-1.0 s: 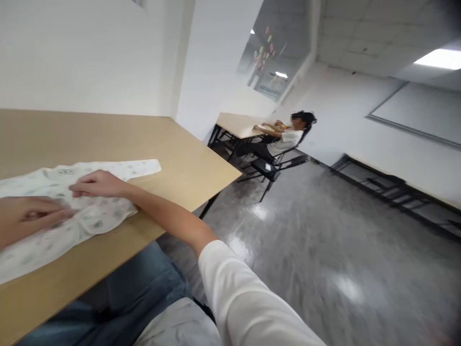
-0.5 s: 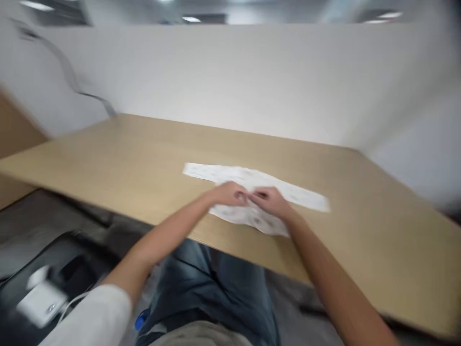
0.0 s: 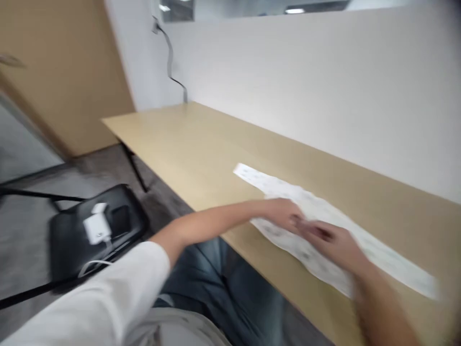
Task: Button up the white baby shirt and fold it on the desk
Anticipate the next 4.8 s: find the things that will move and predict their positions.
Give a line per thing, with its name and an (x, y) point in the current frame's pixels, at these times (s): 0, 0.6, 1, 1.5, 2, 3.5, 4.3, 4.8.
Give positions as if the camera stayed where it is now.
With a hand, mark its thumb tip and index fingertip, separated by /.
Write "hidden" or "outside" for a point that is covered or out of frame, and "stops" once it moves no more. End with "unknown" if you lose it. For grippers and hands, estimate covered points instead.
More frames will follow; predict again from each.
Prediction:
white patterned baby shirt: (308, 227) (296, 224) (292, 219) (291, 221) (329, 169) (297, 225) (280, 212) (281, 211)
left hand: (298, 233)/(290, 230) (289, 229)/(290, 226) (258, 174)/(258, 168) (248, 167)/(248, 168) (266, 117)/(266, 119) (305, 194)/(309, 187) (268, 188)/(270, 181) (272, 180)/(279, 170)
right hand: (294, 227)/(296, 228) (297, 226)/(296, 227) (353, 232)/(355, 225) (382, 253)/(386, 254) outside (395, 274)/(392, 268) (339, 214)/(330, 215) (326, 214)/(324, 207)

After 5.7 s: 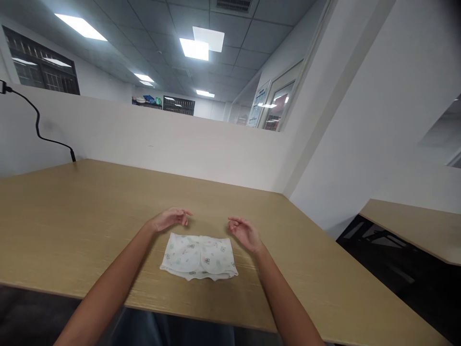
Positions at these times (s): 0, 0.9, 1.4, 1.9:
white patterned baby shirt: (200, 257) (210, 212) (206, 224) (207, 225)
left hand: (184, 212)/(191, 218) (188, 220)/(190, 220) (193, 230)/(188, 233) (194, 229)/(191, 231)
right hand: (240, 218)/(227, 220) (235, 228)/(230, 225) (222, 233)/(220, 235) (219, 234)/(219, 236)

